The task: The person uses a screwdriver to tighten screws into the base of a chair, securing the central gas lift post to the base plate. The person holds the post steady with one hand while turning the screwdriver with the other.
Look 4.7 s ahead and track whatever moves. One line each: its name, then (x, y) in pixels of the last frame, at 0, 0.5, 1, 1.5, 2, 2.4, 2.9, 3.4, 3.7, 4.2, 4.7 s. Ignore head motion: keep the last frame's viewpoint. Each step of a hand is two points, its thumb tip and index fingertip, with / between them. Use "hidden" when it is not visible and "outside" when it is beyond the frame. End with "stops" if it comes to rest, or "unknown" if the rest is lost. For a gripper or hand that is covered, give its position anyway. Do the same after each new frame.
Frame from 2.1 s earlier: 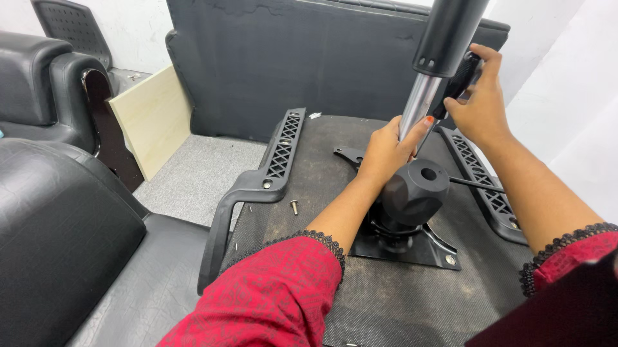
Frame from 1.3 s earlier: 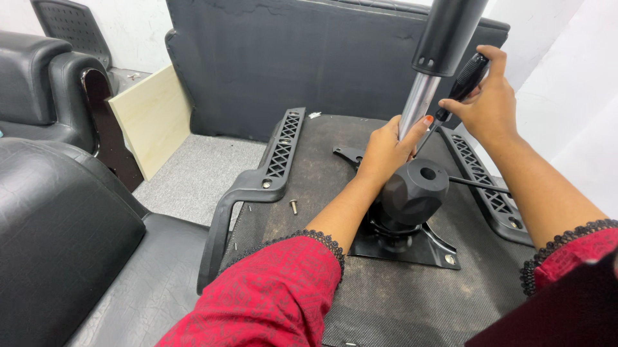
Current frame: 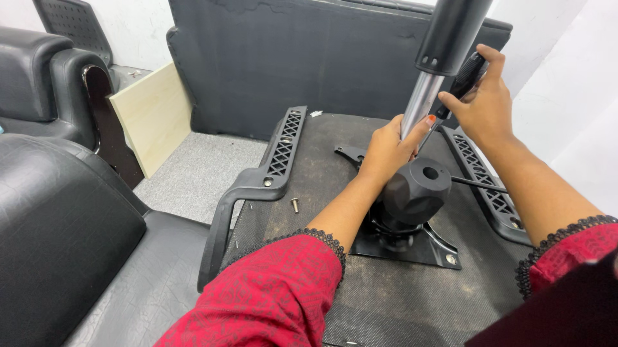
right hand: (445, 96)/(479, 51) (439, 100)/(474, 52) (434, 97)/(470, 46) (438, 102)/(478, 46) (440, 103)/(484, 48) (447, 97)/(478, 46) (437, 102)/(470, 49) (430, 95)/(463, 46) (429, 95)/(466, 42) (435, 99)/(470, 44) (424, 102)/(463, 45)

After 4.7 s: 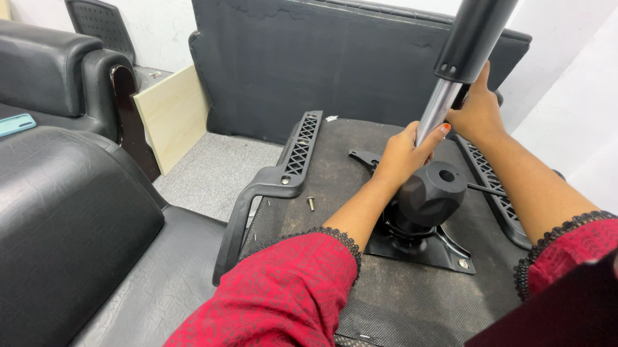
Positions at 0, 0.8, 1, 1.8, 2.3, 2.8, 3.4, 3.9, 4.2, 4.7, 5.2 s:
right hand: (440, 109)/(480, 55) (449, 112)/(486, 55) (451, 111)/(489, 59) (460, 97)/(490, 56) (455, 112)/(486, 54) (457, 109)/(488, 50) (454, 78)/(478, 57) (454, 90)/(491, 61) (448, 104)/(480, 61) (456, 107)/(489, 59) (458, 106)/(488, 57)

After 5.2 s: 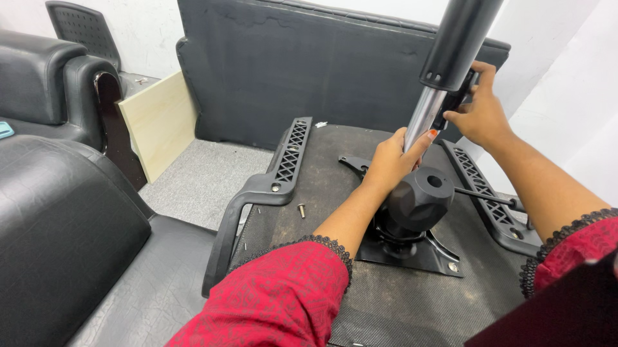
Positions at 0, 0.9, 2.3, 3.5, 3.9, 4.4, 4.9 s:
right hand: (445, 111)/(472, 63) (436, 109)/(466, 65) (441, 113)/(474, 66) (445, 118)/(481, 63) (440, 116)/(476, 64) (430, 117)/(464, 57) (443, 118)/(483, 70)

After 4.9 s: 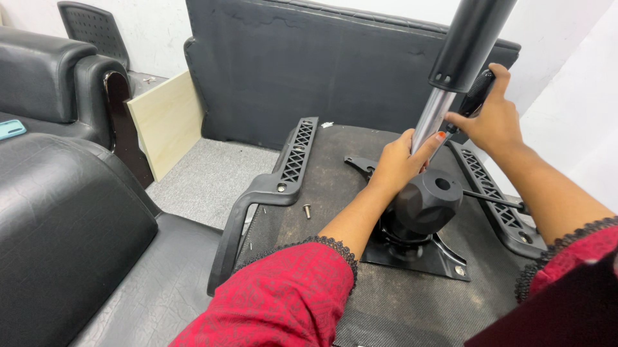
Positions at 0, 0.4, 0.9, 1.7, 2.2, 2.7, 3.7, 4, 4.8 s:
black-handled screwdriver: (464, 110) (457, 108) (459, 108) (477, 117) (471, 116) (462, 110) (455, 108) (457, 108) (452, 109)
right hand: (451, 120)/(493, 71) (444, 118)/(479, 70) (459, 113)/(487, 66) (465, 125)/(510, 78) (457, 125)/(506, 74) (459, 123)/(488, 68) (443, 124)/(476, 60) (445, 121)/(481, 68) (443, 115)/(475, 65)

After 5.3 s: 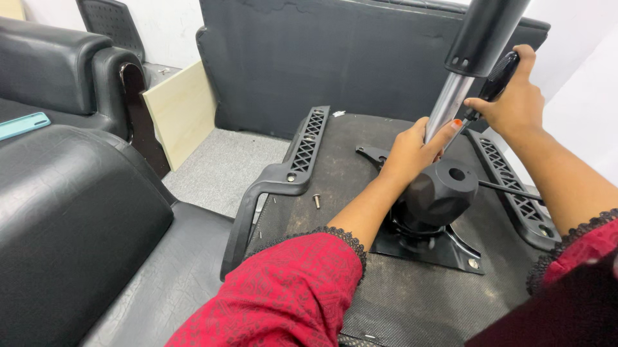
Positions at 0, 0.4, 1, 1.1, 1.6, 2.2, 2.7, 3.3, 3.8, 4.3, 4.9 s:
black-handled screwdriver: (484, 97) (489, 101) (471, 95) (471, 94) (473, 91) (480, 99) (472, 94) (469, 98) (470, 99) (478, 96) (479, 90)
right hand: (467, 103)/(515, 51) (477, 102)/(524, 56) (459, 103)/(496, 42) (455, 103)/(493, 46) (456, 96)/(504, 40) (474, 109)/(510, 52) (462, 104)/(500, 55) (465, 79)/(500, 51) (469, 84)/(501, 48) (470, 86)/(511, 55) (473, 90)/(502, 50)

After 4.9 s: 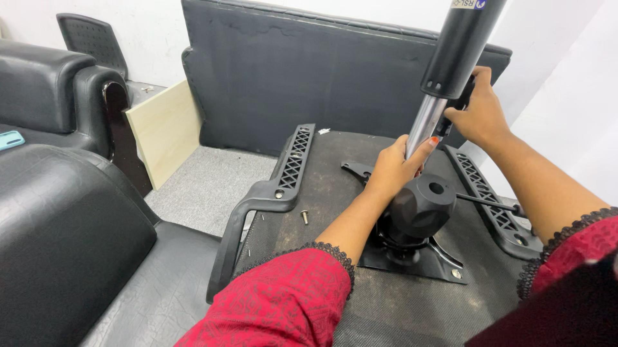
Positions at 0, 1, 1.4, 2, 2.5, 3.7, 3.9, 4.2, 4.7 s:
black-handled screwdriver: (451, 110) (452, 105) (440, 123) (449, 115) stops
right hand: (446, 109)/(469, 74) (430, 107)/(472, 79) (438, 104)/(459, 71) (447, 124)/(466, 73) (439, 126)/(461, 77) (426, 124)/(450, 70) (432, 124)/(456, 70) (442, 125)/(471, 80) (433, 120)/(463, 69)

